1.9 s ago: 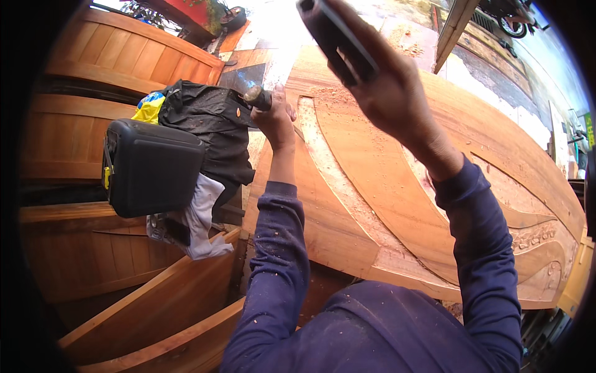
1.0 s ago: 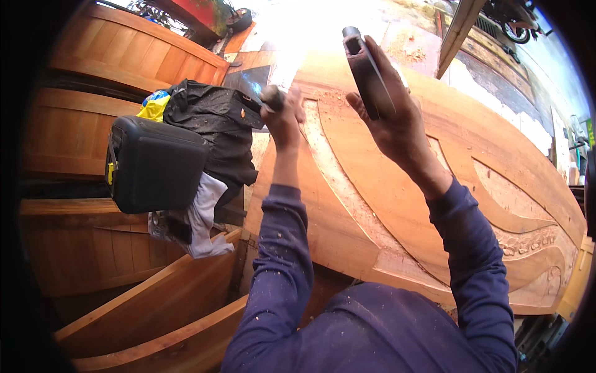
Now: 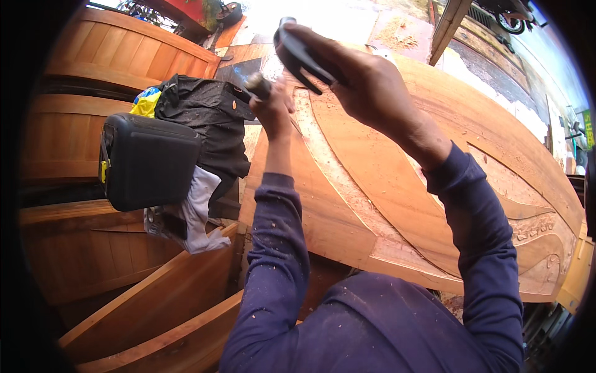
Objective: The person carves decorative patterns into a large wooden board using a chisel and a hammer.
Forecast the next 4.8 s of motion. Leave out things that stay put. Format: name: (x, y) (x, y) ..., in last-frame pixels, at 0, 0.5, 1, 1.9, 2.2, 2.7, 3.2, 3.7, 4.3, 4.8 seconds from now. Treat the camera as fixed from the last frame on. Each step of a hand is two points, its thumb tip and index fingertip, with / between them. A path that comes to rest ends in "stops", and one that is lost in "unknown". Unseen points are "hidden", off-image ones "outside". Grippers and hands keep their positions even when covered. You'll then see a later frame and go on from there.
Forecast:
claw hammer: (304, 58) (317, 54) (332, 49) (346, 50) (343, 55) (339, 62) (285, 121) (369, 57) (316, 83) (339, 84)
wood chisel: (266, 95) (271, 108) (269, 105) (268, 109) (273, 118) (265, 102) (285, 127) (272, 125) (281, 121) (276, 137)
left hand: (280, 80)/(280, 94) (286, 90)/(288, 106) (281, 86)/(279, 101) (281, 89)/(280, 110) (286, 98)/(288, 113) (278, 87)/(279, 102) (299, 102)/(299, 115) (285, 103)/(286, 121) (295, 104)/(294, 118) (289, 116)/(291, 132)
right hand: (326, 68)/(295, 33) (307, 31)/outside (341, 64)/(326, 11) (352, 70)/(344, 13) (324, 37)/outside (353, 83)/(336, 33) (320, 98)/(275, 78) (370, 80)/(372, 19) (333, 106)/(316, 59) (340, 33)/outside

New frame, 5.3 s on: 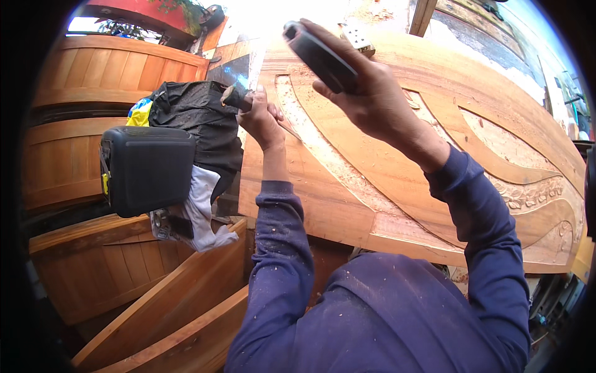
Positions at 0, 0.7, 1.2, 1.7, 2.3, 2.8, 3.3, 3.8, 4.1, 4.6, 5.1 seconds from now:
claw hammer: (324, 58) (272, 113) (394, 29) (322, 84) (425, 30) (300, 116) (451, 184) (464, 201) (463, 200) (459, 200) (464, 198)
wood chisel: (248, 104) (266, 129) (274, 122) (281, 120) (273, 118) (289, 125) (299, 107) (382, 207) (371, 199) (366, 199) (358, 192)
left hand: (263, 89)/(265, 105) (284, 111)/(281, 117) (288, 107)/(292, 116) (296, 104)/(293, 114) (289, 102)/(290, 118) (307, 109)/(305, 116) (316, 105)/(315, 113) (415, 214)/(415, 206) (397, 208)/(401, 195) (389, 205)/(391, 189) (374, 188)/(366, 174)
right hand: (318, 82)/(306, 28) (316, 100)/(264, 94) (349, 48)/outside (343, 92)/(310, 59) (377, 7)/outside (339, 109)/(297, 94) (450, 195)/(456, 170) (470, 211)/(483, 195) (468, 210)/(482, 194) (462, 211)/(479, 194) (464, 207)/(481, 193)

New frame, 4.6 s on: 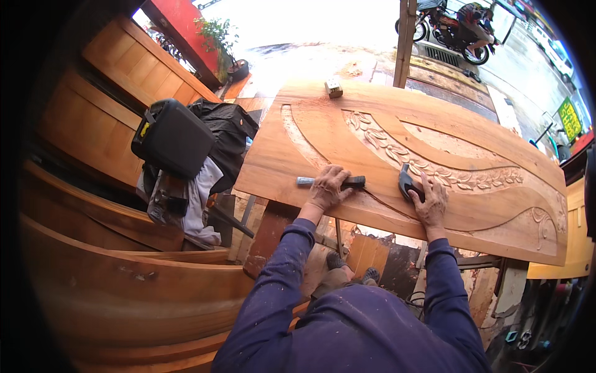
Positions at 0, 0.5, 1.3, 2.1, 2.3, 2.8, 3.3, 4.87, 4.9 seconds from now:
claw hammer: (408, 184) (412, 182) (413, 185) (410, 144) (405, 91) (408, 112) (433, 192) stops
wood chisel: (332, 182) (325, 178) (329, 178) (333, 183) (331, 185) (335, 181) (332, 181) (269, 133) (269, 133)
left hand: (349, 190)/(349, 173) (338, 176)/(332, 164) (338, 181)/(334, 163) (340, 186)/(337, 169) (339, 188)/(335, 171) (344, 186)/(340, 171) (340, 182)/(337, 173) (274, 125)/(274, 122) (276, 124)/(276, 121)
right hand: (413, 193)/(424, 175) (415, 191)/(427, 176) (417, 196)/(431, 177) (410, 144)/(414, 131) (407, 97)/(410, 99) (404, 107)/(407, 113) (443, 200)/(445, 201) (417, 199)/(420, 199) (417, 199)/(420, 198)

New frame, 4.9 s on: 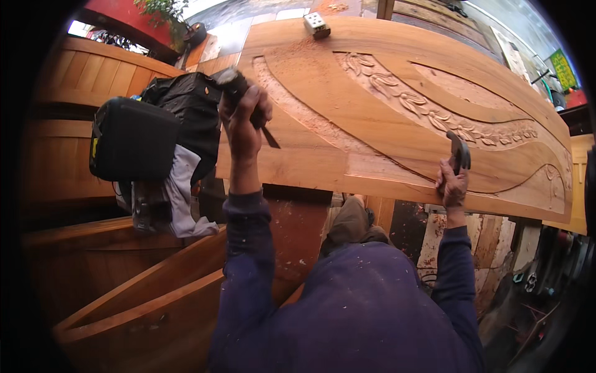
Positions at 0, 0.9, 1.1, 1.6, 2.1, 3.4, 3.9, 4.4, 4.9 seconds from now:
claw hammer: (459, 154) (461, 153) (461, 153) (461, 153) (462, 153) (298, 38) (323, 32) (354, 26) (369, 18)
wood chisel: (248, 104) (275, 66) (275, 67) (275, 67) (276, 67) (261, 71) (276, 75) (276, 73) (280, 76)
left hand: (255, 88)/(253, 84) (291, 54)/(289, 62) (291, 54)/(290, 61) (292, 53)/(287, 64) (294, 53)/(288, 66) (274, 54)/(270, 68) (295, 65)/(287, 75) (289, 61)/(283, 70) (300, 67)/(294, 76)
right hand: (444, 160)/(447, 158) (447, 164)/(454, 151) (447, 164)/(457, 149) (448, 163)/(454, 153) (448, 163)/(455, 154) (318, 52)/(288, 24) outside (357, 47)/outside (326, 22)/outside

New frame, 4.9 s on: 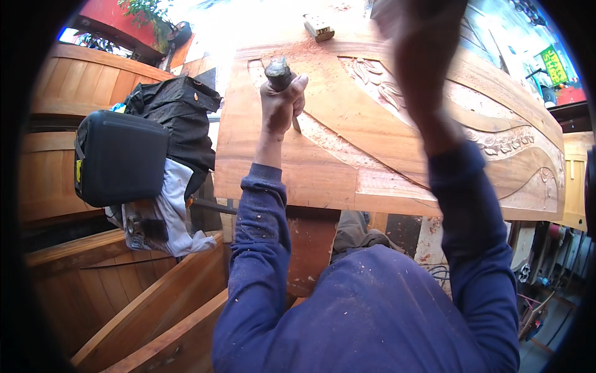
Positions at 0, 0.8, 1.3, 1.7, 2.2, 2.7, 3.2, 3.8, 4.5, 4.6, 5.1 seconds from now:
claw hammer: (406, 36) (443, 31) (334, 58) (423, 49) (330, 65) (451, 52) (322, 89) (486, 67) (414, 64) (433, 67) (507, 69)
wood chisel: (284, 88) (289, 89) (296, 95) (297, 93) (302, 99) (303, 101) (309, 113) (311, 102) (299, 100) (311, 104) (306, 105)
left hand: (307, 77)/(299, 87) (309, 75)/(301, 84) (311, 82)/(308, 92) (319, 82)/(310, 91) (323, 92)/(315, 97) (324, 90)/(314, 99) (334, 102)/(324, 104) (334, 92)/(325, 103) (319, 86)/(312, 94) (331, 93)/(323, 102) (327, 93)/(320, 102)
right hand: (353, 33)/outside (411, 35)/outside (362, 72)/(334, 39) (421, 72)/(417, 8) (362, 85)/(336, 49) (420, 57)/(444, 5) (361, 94)/(328, 65) (453, 67)/(478, 29) (412, 90)/(414, 41) (430, 90)/(432, 39) (462, 54)/(487, 14)

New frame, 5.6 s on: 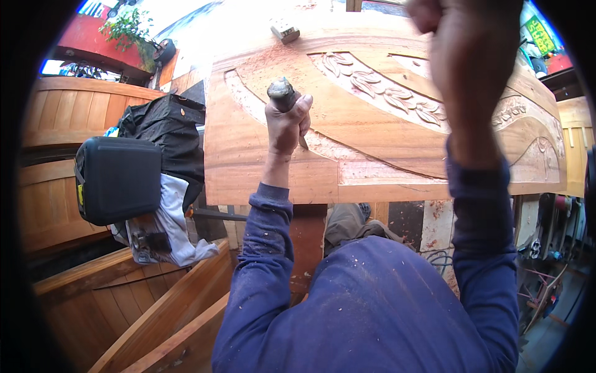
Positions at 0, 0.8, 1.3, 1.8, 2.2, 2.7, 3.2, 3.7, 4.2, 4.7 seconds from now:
claw hammer: (435, 31) (408, 42) (303, 92) (428, 52) (494, 34) (342, 76) (451, 53) (354, 74) (448, 58) (342, 78)
wood chisel: (288, 106) (290, 107) (295, 115) (297, 107) (302, 108) (308, 113) (308, 110) (310, 111) (312, 109) (319, 115)
left hand: (308, 97)/(301, 111) (313, 97)/(305, 110) (317, 105)/(311, 115) (321, 101)/(313, 114) (324, 97)/(315, 114) (325, 103)/(321, 115) (330, 102)/(321, 114) (325, 102)/(321, 110) (334, 102)/(325, 115) (341, 111)/(333, 122)
right hand: (376, 29)/outside (400, 60)/outside (355, 96)/(307, 75) (403, 69)/(412, 1) (432, 18)/outside (370, 93)/(342, 55) (419, 69)/(428, 18) (380, 92)/(355, 55) (423, 72)/(432, 25) (378, 88)/(345, 59)

